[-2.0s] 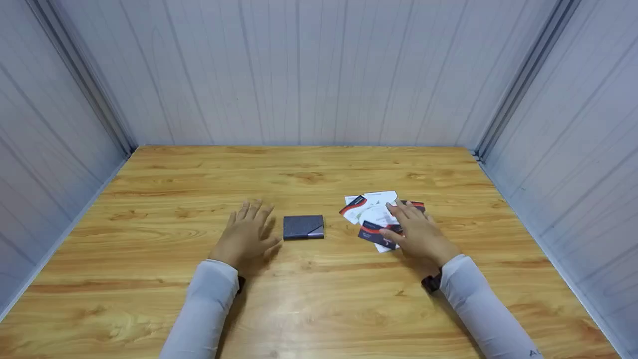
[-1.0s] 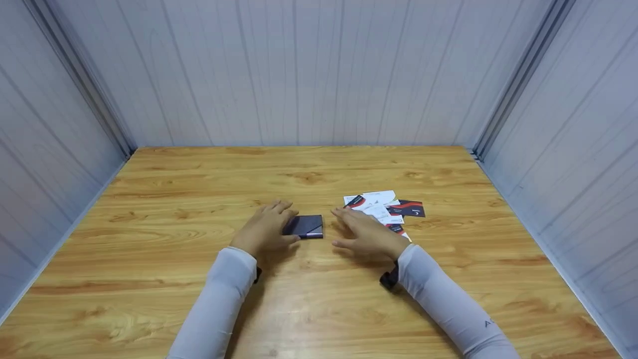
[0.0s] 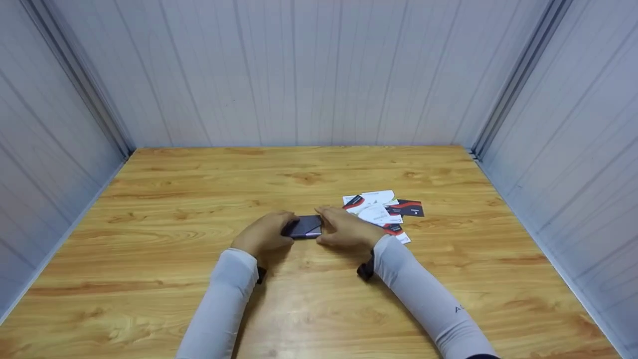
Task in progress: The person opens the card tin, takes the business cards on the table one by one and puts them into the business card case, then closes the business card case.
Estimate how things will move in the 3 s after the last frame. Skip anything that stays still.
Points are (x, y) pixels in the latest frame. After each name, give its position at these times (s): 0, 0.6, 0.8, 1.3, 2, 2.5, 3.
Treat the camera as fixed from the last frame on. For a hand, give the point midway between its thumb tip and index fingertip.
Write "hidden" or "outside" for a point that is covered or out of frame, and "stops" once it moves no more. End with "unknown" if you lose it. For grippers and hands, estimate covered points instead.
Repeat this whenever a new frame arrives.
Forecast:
left hand: (293, 228) (293, 228) (293, 228) (294, 227) (294, 226) (293, 223) (287, 215)

